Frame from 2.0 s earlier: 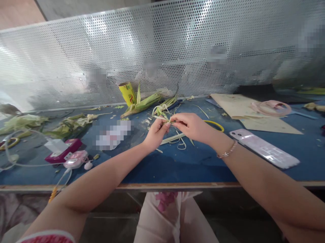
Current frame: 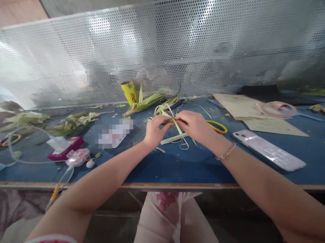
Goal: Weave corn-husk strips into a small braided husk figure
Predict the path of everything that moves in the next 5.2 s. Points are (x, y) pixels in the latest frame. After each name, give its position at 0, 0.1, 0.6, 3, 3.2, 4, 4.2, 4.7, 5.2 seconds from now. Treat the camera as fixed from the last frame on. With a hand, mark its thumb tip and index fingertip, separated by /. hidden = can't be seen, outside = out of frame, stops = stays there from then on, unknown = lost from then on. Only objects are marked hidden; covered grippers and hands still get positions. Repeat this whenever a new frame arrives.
braided corn-husk strips: (173, 119) (173, 120) (172, 122) (166, 114) (167, 112) (165, 111) (166, 114) (172, 119) (172, 121)
left hand: (173, 124)/(172, 121) (172, 123)/(172, 122) (177, 121)/(173, 124) (166, 115)/(169, 119) (166, 115)/(168, 118) (165, 114)/(167, 115) (167, 117)/(168, 119) (174, 123)/(174, 125) (171, 124)/(173, 126)
right hand: (176, 121)/(176, 125) (176, 121)/(175, 125) (176, 123)/(174, 128) (174, 187)/(152, 184) unknown

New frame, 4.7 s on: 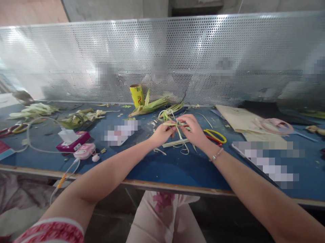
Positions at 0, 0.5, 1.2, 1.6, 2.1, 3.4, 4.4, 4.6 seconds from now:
left hand: (178, 127)/(177, 130) (174, 128)/(176, 130) (176, 131)/(173, 133) (176, 126)/(176, 130) (179, 130)/(178, 131) (175, 129)/(171, 126) stops
right hand: (180, 125)/(177, 119) (178, 129)/(178, 131) (179, 133)/(174, 134) (184, 128)/(180, 123) (181, 128)/(179, 130) (175, 129)/(177, 131) (180, 128)/(174, 127) (180, 128)/(174, 127)

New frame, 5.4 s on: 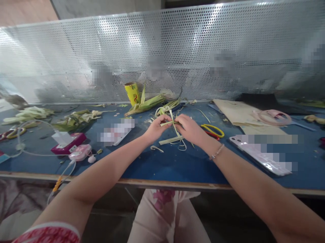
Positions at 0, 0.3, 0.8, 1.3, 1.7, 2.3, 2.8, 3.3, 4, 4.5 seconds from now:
left hand: (173, 123)/(171, 123) (174, 125)/(172, 123) (172, 121)/(169, 123) (174, 124)/(170, 126) (175, 126)/(170, 126) (169, 127)/(171, 129) (168, 126)/(169, 129) (168, 124)/(169, 126) (173, 123)/(168, 122) (173, 126)/(166, 118)

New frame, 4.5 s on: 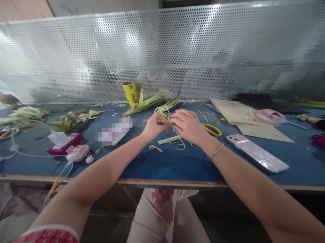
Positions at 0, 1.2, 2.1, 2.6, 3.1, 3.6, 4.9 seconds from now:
left hand: (172, 126)/(164, 118) (171, 120)/(166, 126) (167, 114)/(163, 124) (170, 118)/(166, 120) (172, 119)/(168, 124) (168, 119)/(167, 124) (172, 120)/(168, 124)
right hand: (175, 124)/(171, 121) (172, 125)/(173, 128) (172, 123)/(171, 124) (175, 119)/(178, 116) (173, 125)/(174, 129) (172, 125)/(173, 129) (175, 125)/(170, 127)

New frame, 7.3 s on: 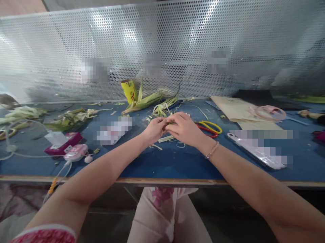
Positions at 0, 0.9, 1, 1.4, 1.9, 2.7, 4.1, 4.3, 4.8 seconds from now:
right hand: (169, 128)/(168, 131) (172, 120)/(173, 120) (172, 120)/(174, 120) (172, 119)/(175, 119) (172, 119)/(176, 118) (174, 123)/(175, 124) (171, 120)/(172, 117) (170, 120)/(174, 118) (174, 115)/(176, 116)

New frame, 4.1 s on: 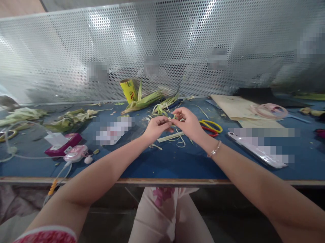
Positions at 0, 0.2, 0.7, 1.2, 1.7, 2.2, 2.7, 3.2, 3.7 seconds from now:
braided corn-husk strips: (172, 117) (172, 120) (172, 121) (171, 121) (170, 124) (171, 124) (171, 122) stops
right hand: (170, 120)/(172, 117) (170, 120)/(174, 118) (174, 114)/(176, 115) (172, 116)/(172, 116) (169, 123)/(172, 124) (170, 123)/(173, 122) (171, 121)/(170, 122) (172, 120)/(173, 120) (172, 121)/(172, 123)

